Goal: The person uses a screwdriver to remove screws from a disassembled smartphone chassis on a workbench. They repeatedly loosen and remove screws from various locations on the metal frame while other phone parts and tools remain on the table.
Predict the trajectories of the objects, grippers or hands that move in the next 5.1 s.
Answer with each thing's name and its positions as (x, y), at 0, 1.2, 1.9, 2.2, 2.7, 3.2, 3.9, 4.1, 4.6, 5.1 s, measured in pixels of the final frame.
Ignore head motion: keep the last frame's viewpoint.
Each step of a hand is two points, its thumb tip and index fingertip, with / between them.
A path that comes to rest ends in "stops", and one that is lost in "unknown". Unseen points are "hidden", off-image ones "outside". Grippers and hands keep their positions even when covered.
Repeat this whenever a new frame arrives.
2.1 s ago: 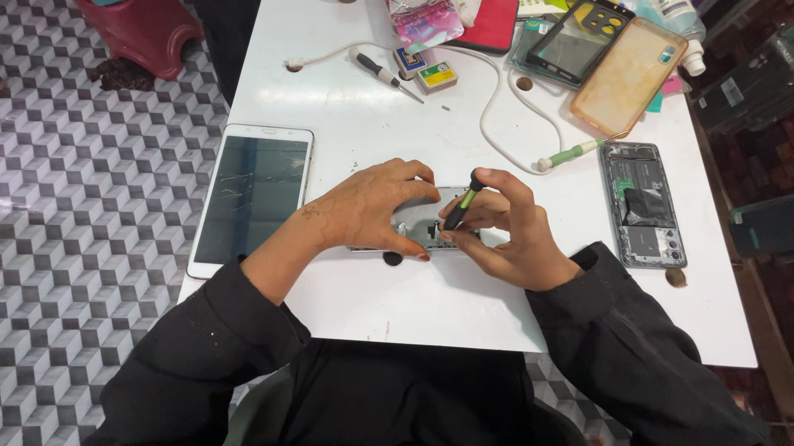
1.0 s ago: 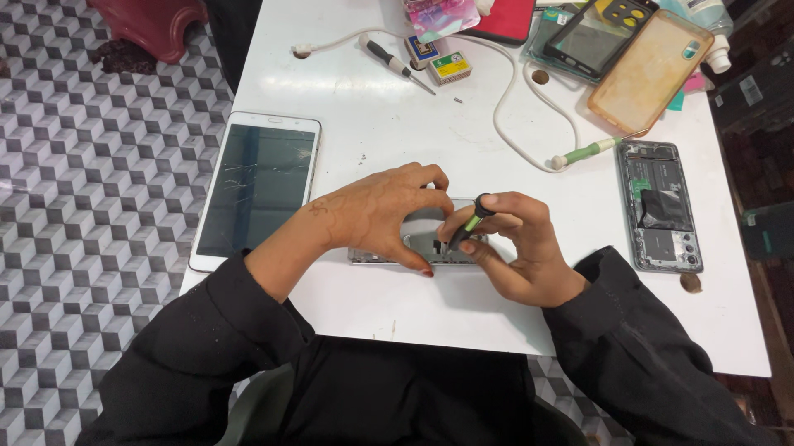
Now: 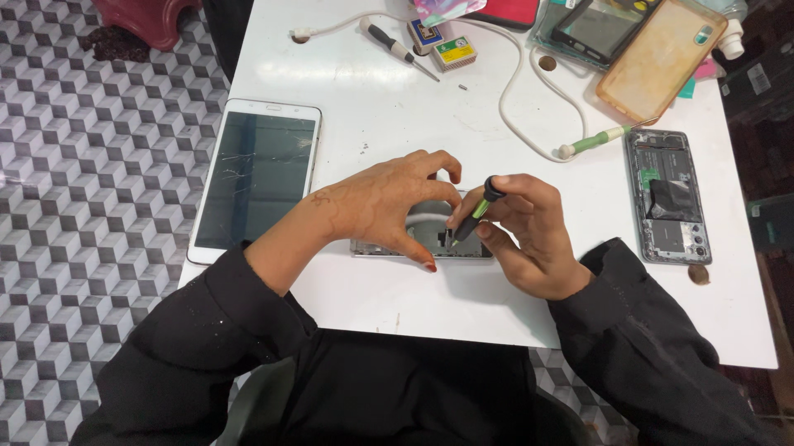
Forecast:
black and green precision screwdriver: (475, 216) (467, 218) (474, 215) (478, 213) (489, 209) (503, 198) (515, 179) (515, 184) (520, 186) (524, 186)
left hand: (428, 272)/(452, 216) (437, 271)/(452, 241) (430, 248)/(447, 234) (431, 252)/(444, 241) (446, 261)/(447, 248) (365, 135)/(380, 137) (354, 92)/(349, 93) (346, 115)/(334, 109) (307, 140)/(309, 136) (323, 140)/(326, 136)
right hand: (479, 230)/(494, 183) (454, 240)/(473, 201) (472, 229)/(491, 185) (473, 227)/(498, 184) (480, 222)/(516, 175) (488, 211)/(522, 163) (493, 188)/(537, 142) (495, 191)/(535, 149) (497, 191)/(540, 152) (505, 196)/(548, 153)

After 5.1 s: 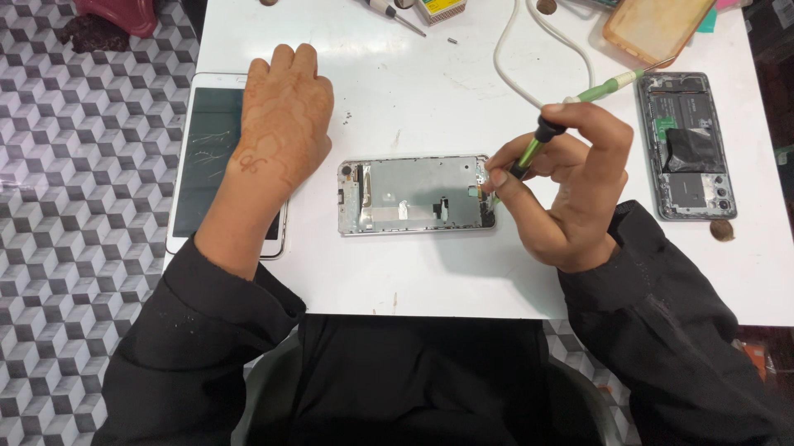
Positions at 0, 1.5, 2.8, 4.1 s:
black and green precision screwdriver: (527, 154) (511, 178) (483, 187) (481, 182)
left hand: (308, 117)/(311, 113) (415, 255)/(438, 197) (447, 257)/(470, 214) (453, 257)/(469, 209)
right hand: (507, 166)/(553, 112) (489, 190)/(529, 146) (465, 211)/(490, 170) (490, 191)/(489, 154)

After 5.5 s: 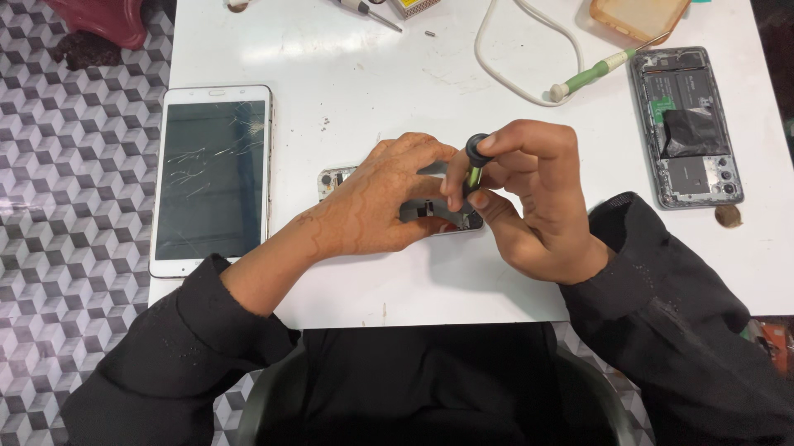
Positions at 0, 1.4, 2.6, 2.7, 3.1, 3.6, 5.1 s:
black and green precision screwdriver: (473, 177) (472, 179) (481, 187) (478, 190) (478, 189) (521, 166) (555, 132)
left hand: (449, 238)/(456, 216) (451, 245)/(448, 225) (446, 250)/(449, 242) (447, 252)/(447, 244) (452, 253)/(453, 228) (456, 241)/(455, 237) (457, 227)/(457, 211)
right hand: (480, 189)/(492, 148) (472, 191)/(487, 146) (479, 209)/(498, 153) (483, 205)/(478, 149) (486, 212)/(482, 156) (506, 187)/(548, 122) (533, 160)/(596, 88)

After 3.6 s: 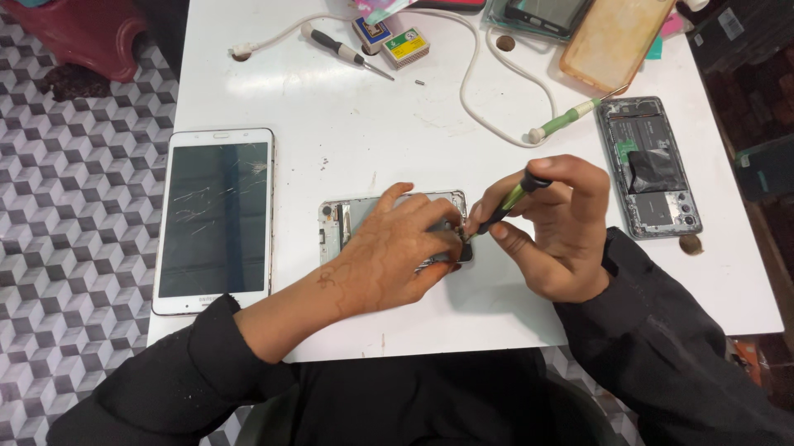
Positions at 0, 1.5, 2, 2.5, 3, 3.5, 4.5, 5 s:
black and green precision screwdriver: (509, 203) (538, 173) (486, 207) (484, 211) (502, 200) (496, 204) (489, 210) (499, 203)
left hand: (449, 271)/(448, 268) (450, 258)/(449, 243) (440, 270)/(440, 258) (443, 270)/(442, 259) (442, 265)/(447, 253) (440, 263)/(448, 251) (438, 261)/(451, 255) (438, 249)/(446, 246)
right hand: (495, 221)/(532, 166) (519, 197)/(572, 136) (475, 228)/(505, 171) (477, 227)/(500, 172) (485, 221)/(530, 162) (482, 224)/(519, 165) (476, 229)/(511, 175) (483, 221)/(528, 169)

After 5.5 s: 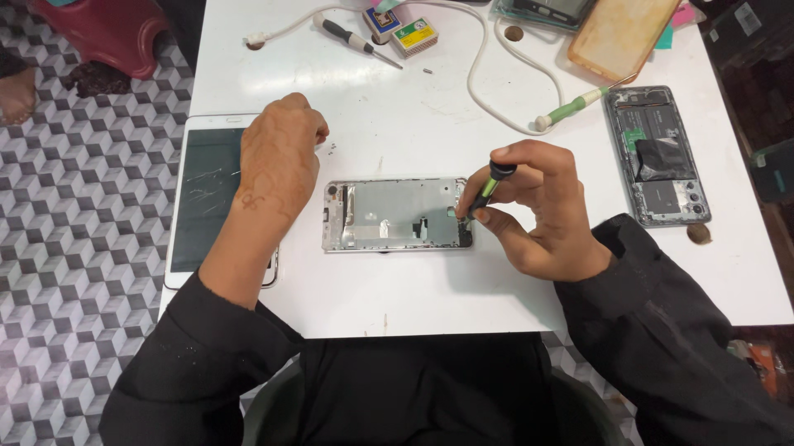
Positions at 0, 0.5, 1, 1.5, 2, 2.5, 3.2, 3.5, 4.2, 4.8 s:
black and green precision screwdriver: (486, 191) (482, 189) (483, 189) (487, 188) (499, 159) (476, 184) (493, 192) (499, 183) (514, 159) (490, 190)
silver smartphone chassis: (398, 216) (398, 216) (398, 216) (398, 216) (398, 216) (404, 224) (399, 227) (401, 230) (401, 229) (401, 237)
metal plate with Nokia battery: (398, 213) (398, 213) (398, 213) (398, 213) (402, 215) (406, 221) (401, 224) (404, 217) (396, 189) (394, 196)
left hand: (301, 138)/(318, 138) (285, 131)/(304, 125) (296, 149)/(304, 151) (316, 129)/(326, 129) (403, 265)/(434, 193) (417, 271)/(434, 189) (420, 271)/(436, 178) (422, 265)/(433, 164) (420, 217)/(430, 123) (423, 223)/(436, 138)
right hand: (480, 206)/(500, 157) (478, 205)/(493, 155) (477, 205)/(491, 155) (480, 205)/(495, 155) (492, 181)/(506, 118) (481, 204)/(448, 150) (488, 202)/(464, 139) (498, 192)/(472, 129) (463, 209)/(491, 132) (459, 285)/(449, 147)

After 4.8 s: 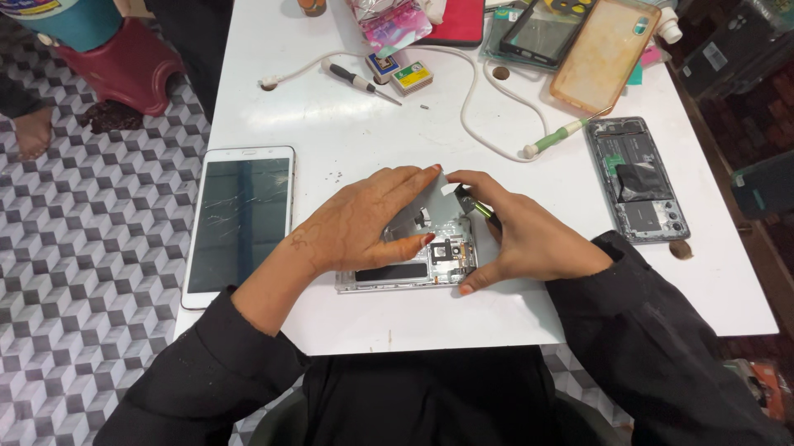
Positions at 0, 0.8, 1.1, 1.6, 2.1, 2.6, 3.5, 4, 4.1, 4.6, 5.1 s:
black and green precision screwdriver: (484, 213) (500, 189) (489, 200) (490, 209) (487, 220) (511, 181) (494, 200) (493, 201) (495, 198) stops
silver smartphone chassis: (407, 255) (405, 239) (404, 238) (407, 247) (407, 233) stops
metal plate with Nokia battery: (403, 217) (406, 231) (406, 233) (349, 164) (340, 166) (407, 218) (411, 226) stops
left hand: (426, 243)/(435, 169) (418, 259)/(445, 192) (419, 266)/(440, 202) (306, 128)/(382, 119) (310, 119)/(379, 137) (412, 208)/(420, 160) (402, 209)/(395, 201) (411, 243)/(398, 196) (412, 267)/(410, 200) (415, 268)/(417, 205) (420, 267)/(418, 208)
right hand: (459, 298)/(447, 176) (482, 232)/(473, 160) (459, 238)/(459, 177) (452, 249)/(459, 210) (471, 249)/(471, 232) (479, 197)/(483, 162) (458, 223)/(465, 210) (462, 222)/(467, 210) (460, 233)/(470, 203) (465, 252)/(466, 210) (470, 246)/(466, 209)

